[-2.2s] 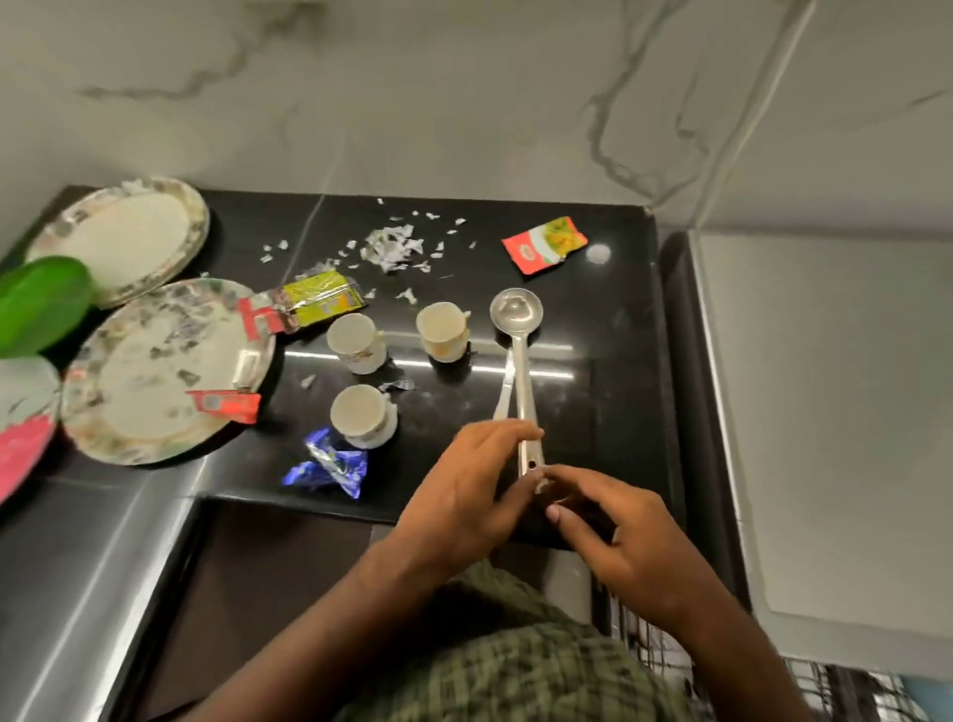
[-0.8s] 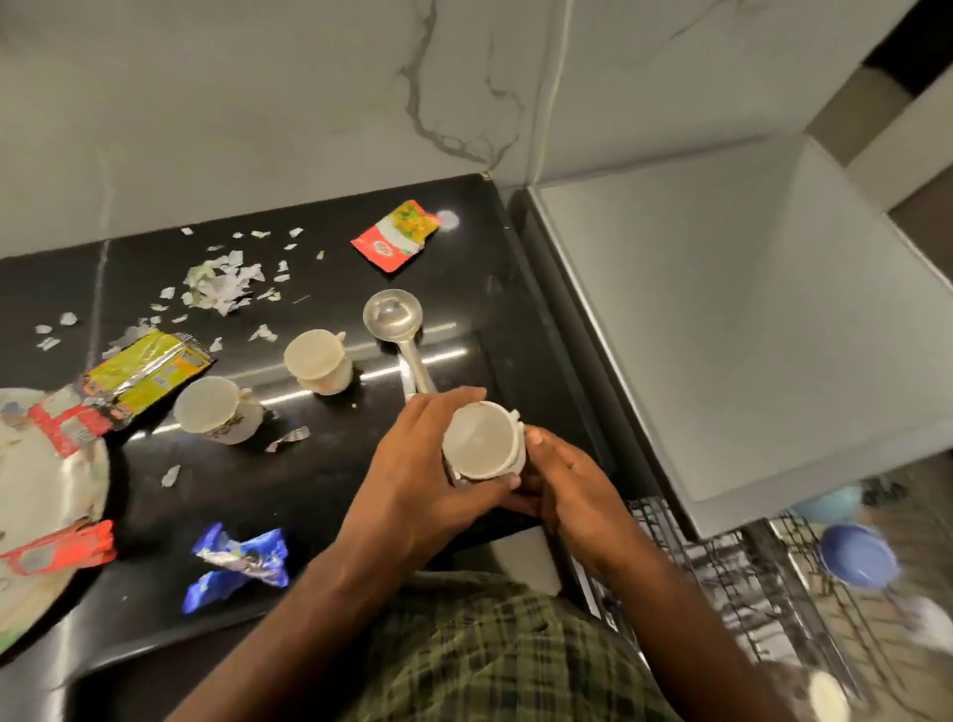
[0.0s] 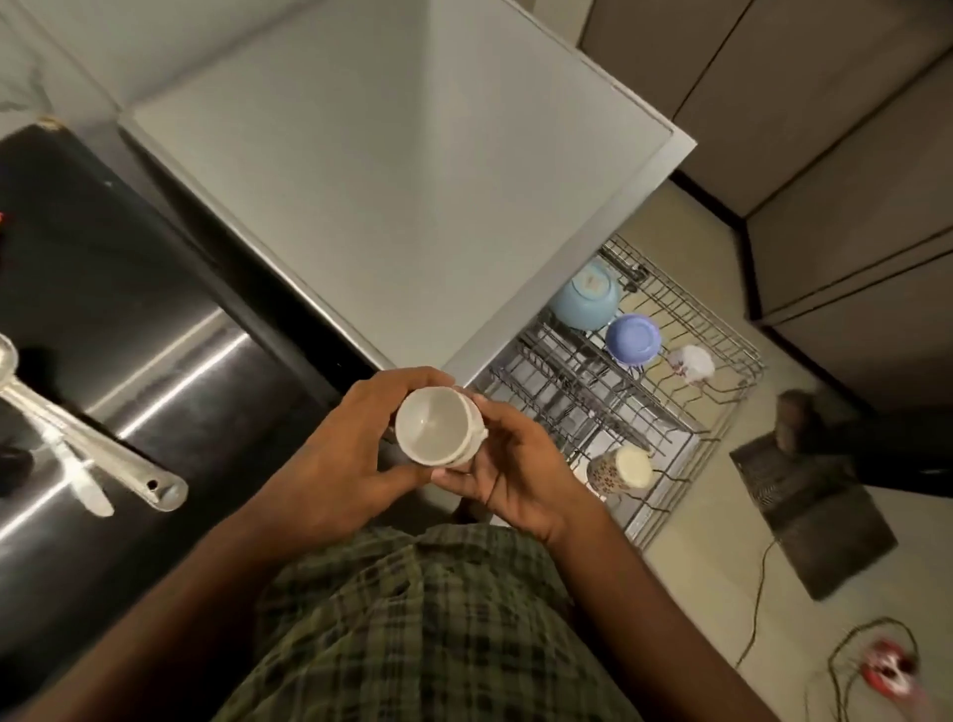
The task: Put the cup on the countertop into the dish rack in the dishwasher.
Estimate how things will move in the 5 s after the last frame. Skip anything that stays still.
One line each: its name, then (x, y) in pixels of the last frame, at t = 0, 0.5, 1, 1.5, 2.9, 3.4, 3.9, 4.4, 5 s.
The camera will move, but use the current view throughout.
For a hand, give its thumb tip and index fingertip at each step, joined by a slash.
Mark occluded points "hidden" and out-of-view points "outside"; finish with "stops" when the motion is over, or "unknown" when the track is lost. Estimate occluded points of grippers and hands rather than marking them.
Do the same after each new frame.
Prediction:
white patterned cup: (439, 427) (566, 419) (577, 432) (576, 430) hidden hidden (575, 436) stops
cream cup with orange pattern: outside outside outside outside outside outside outside (199, 417) (522, 389)
left hand: (445, 469)/(450, 380) (542, 468)/(553, 382) (516, 481)/(514, 430) (490, 483)/(488, 436) (116, 535)/(89, 495) outside outside (210, 456)/(138, 380) (461, 445)/(424, 343)
right hand: (467, 402)/(431, 399) (577, 420)/(566, 409) (569, 451)/(582, 413) (588, 453)/(582, 405) (164, 512)/(114, 501) (50, 544)/(5, 533) (94, 500)/(59, 485) (256, 389)/(217, 412) (549, 379)/(513, 367)

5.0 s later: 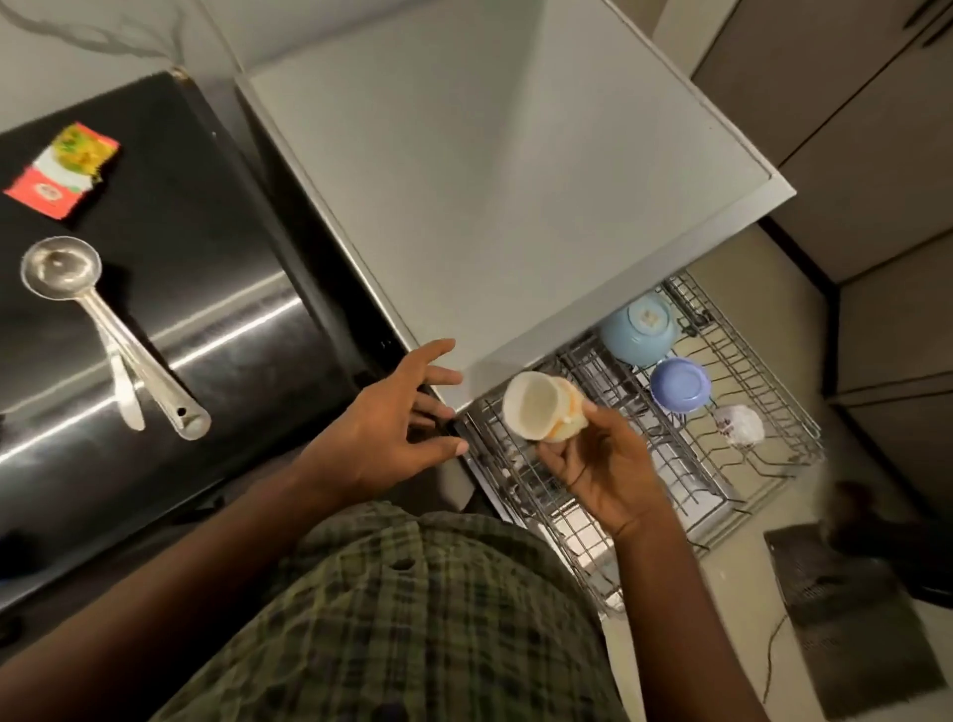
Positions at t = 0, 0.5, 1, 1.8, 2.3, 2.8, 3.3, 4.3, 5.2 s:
cream cup with orange pattern: (543, 406) (582, 423) (567, 427) hidden hidden hidden hidden (572, 429) (572, 429)
white floral cup: outside outside outside outside outside outside outside (459, 411) (560, 381)
left hand: (468, 447)/(455, 337) (496, 458)/(491, 368) (446, 452)/(429, 370) (376, 419)/(361, 337) (149, 420)/(103, 363) outside outside (444, 449)/(456, 371) (489, 429)/(495, 391)
right hand: (573, 403)/(541, 382) (576, 432)/(587, 406) (571, 443)/(574, 412) (537, 368)/(509, 365) (226, 324)/(183, 336) (140, 344)/(107, 358) (183, 342)/(150, 347) (492, 401)/(443, 404) (561, 383)/(576, 370)

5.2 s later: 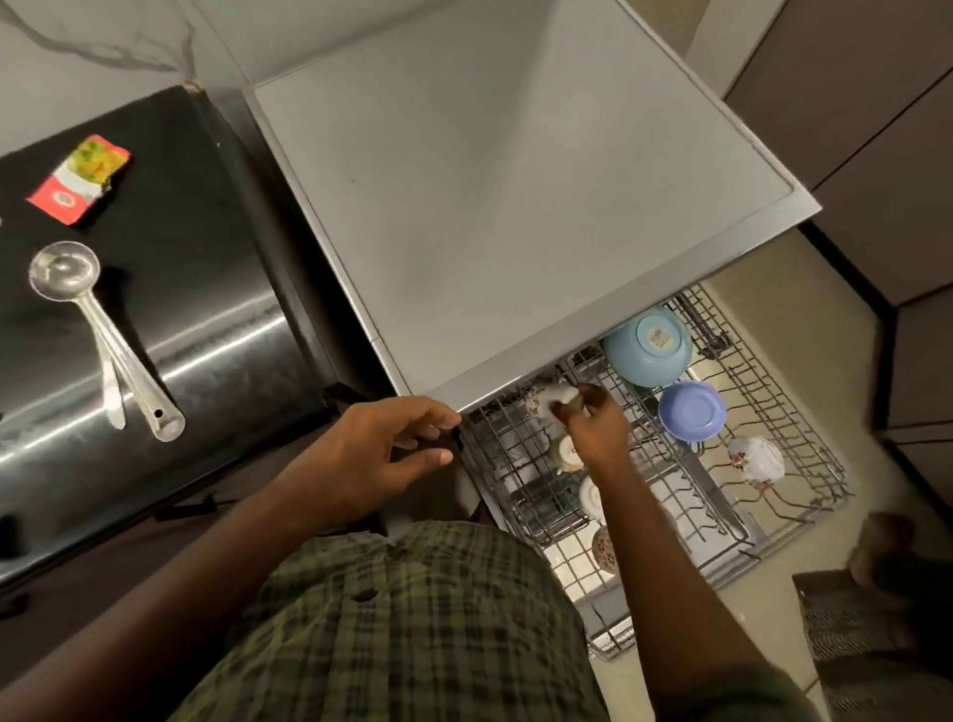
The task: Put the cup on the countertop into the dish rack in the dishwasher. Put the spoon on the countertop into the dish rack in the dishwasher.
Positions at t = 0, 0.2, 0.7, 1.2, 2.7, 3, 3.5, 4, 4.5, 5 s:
steel ladle spoon: (107, 336) (107, 336) (107, 336) (107, 336) (98, 328) (176, 322) (195, 338) (194, 340) (236, 295) (559, 341)
steel table knife: (110, 381) (110, 381) (110, 381) (110, 381) (110, 381) (115, 352) (93, 349) (105, 356) (206, 333) (544, 368)
left hand: (446, 455)/(457, 415) (421, 449)/(429, 405) (393, 444)/(398, 397) (397, 441)/(405, 394) (120, 374)/(88, 369) (131, 365)/(110, 375) (106, 399)/(89, 400) (101, 403)/(92, 412) (219, 398)/(209, 394) (306, 420)/(309, 415)
right hand: (552, 405)/(572, 392) (534, 422)/(548, 396) (539, 427)/(545, 397) (534, 404)/(532, 402) (147, 388)/(164, 385) (185, 376)/(180, 372) (198, 379)/(197, 386) (203, 382)/(202, 391) (222, 346)/(225, 358) (524, 407)/(498, 429)

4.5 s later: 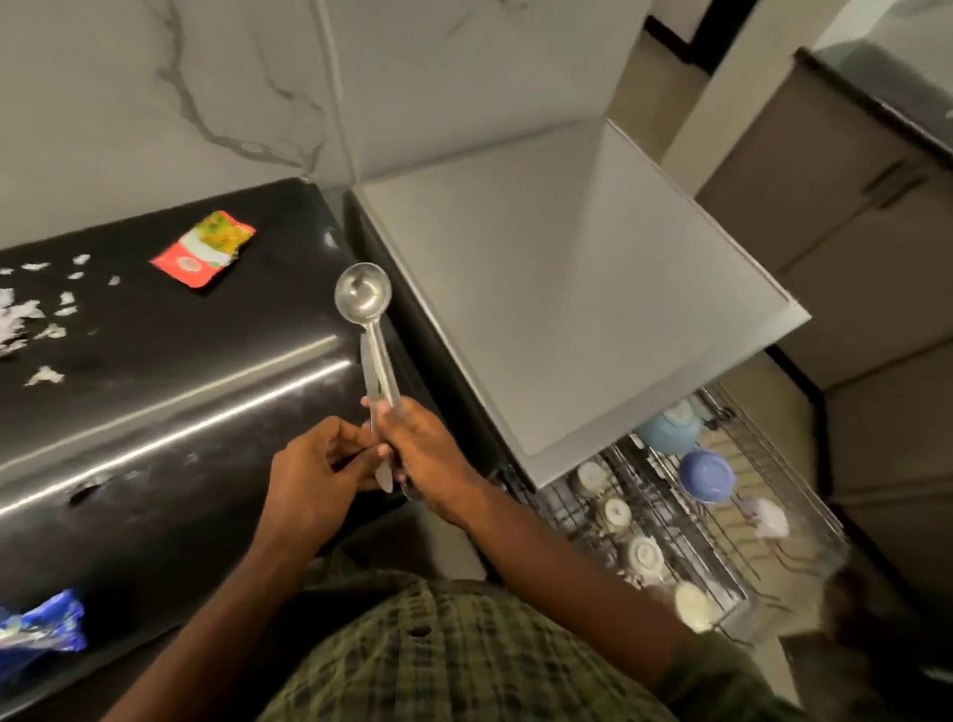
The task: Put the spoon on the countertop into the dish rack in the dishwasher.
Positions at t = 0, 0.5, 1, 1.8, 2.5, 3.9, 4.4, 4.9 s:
steel ladle spoon: (381, 362) (690, 405) (623, 548) (584, 553) (590, 558) hidden hidden (600, 574)
steel table knife: (372, 395) (678, 427) (629, 563) (592, 566) (597, 575) hidden hidden hidden
left hand: (384, 454)/(376, 451) (458, 475)/(462, 470) (514, 503)/(525, 495) (510, 549)/(521, 541) (545, 547)/(555, 540) (188, 600)/(190, 592) (175, 595)/(178, 588) (387, 562)/(400, 527)
right hand: (382, 407)/(370, 418) (666, 458)/(631, 479) (642, 582)/(642, 615) (620, 609)/(610, 601) (634, 612)/(629, 596) (246, 567)/(218, 573) (220, 555)/(196, 560) (451, 531)/(439, 522)

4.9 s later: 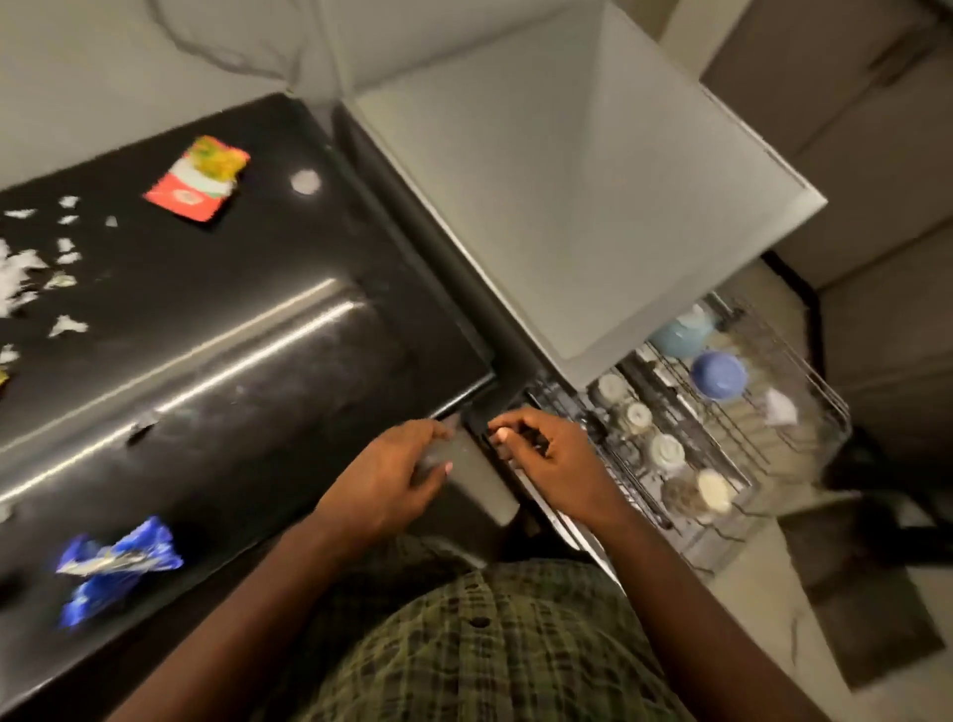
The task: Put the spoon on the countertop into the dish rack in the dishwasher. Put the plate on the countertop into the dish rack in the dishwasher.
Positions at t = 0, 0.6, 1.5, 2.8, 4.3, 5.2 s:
wire upper dishwasher rack: (692, 424) (692, 424) (672, 374) (625, 351) hidden hidden
blue foil wrapper: (116, 563) (116, 563) (116, 563) (116, 563) (50, 559) (79, 428)
left hand: (449, 463)/(455, 432) (631, 510)/(625, 447) (649, 503)/(638, 440) (601, 480)/(565, 419) (71, 600)/outside outside
right hand: (504, 431)/(492, 424) (723, 486)/(725, 480) (683, 464)/(679, 465) (593, 420)/(561, 398) (147, 552)/(154, 525) (134, 518)/(152, 514)

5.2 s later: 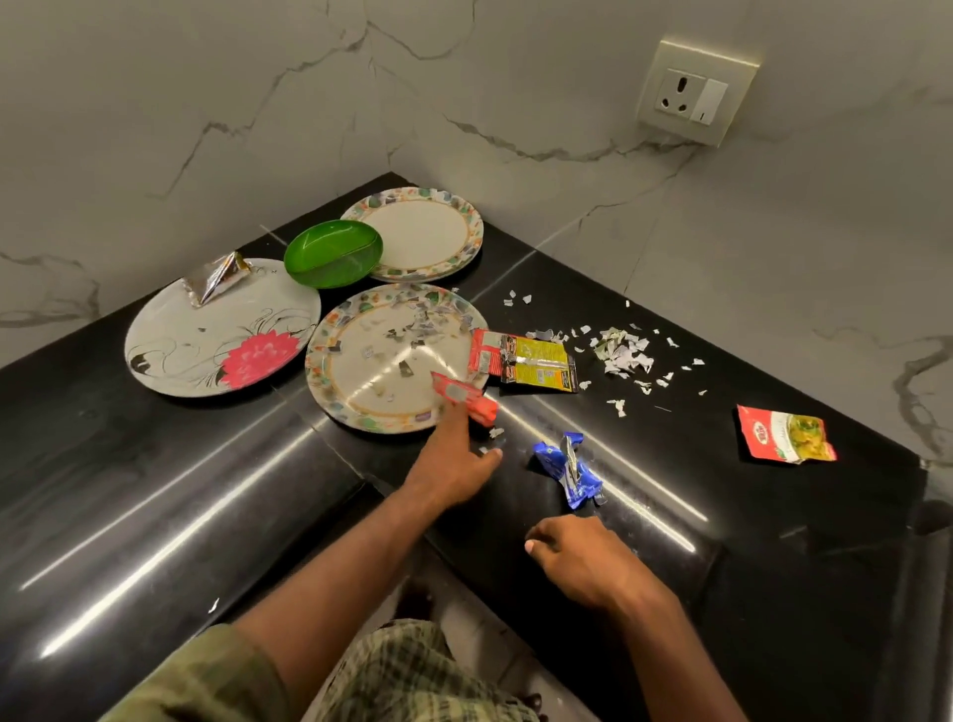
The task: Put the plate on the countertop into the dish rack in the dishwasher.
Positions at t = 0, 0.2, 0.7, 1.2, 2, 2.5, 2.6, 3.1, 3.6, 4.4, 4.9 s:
plate with multicolored rim: (398, 357) (398, 357) (398, 357) (398, 357) (398, 357) (402, 361) (401, 348) (477, 253) (446, 326) (623, 454) outside
small red wrapper: (466, 397) (558, 433) stops
yellow and red wrapper: (523, 360) (523, 360) (523, 360) (550, 360) (558, 366) stops
bunch of paper scraps: (415, 327) (415, 327) (415, 327) (415, 327) (415, 327) (418, 329) (413, 317) hidden hidden hidden (498, 418)
left hand: (502, 454)/(482, 407) (534, 452)/(528, 415) (437, 386)/(390, 362) (524, 382)/(530, 368) (455, 376)/(461, 363) (341, 399)/(324, 381) (345, 372)/(336, 358) (483, 325)/(464, 232) (402, 337)/(412, 308) (554, 432)/(568, 423) outside
right hand: (529, 542)/(527, 544) (528, 521)/(542, 539) (499, 465)/(508, 472) (506, 475)/(514, 479) (503, 454)/(513, 453) (436, 436)/(444, 412) (429, 431)/(437, 395) (434, 411)/(437, 429) (435, 419)/(486, 338) (604, 523)/(644, 474) outside

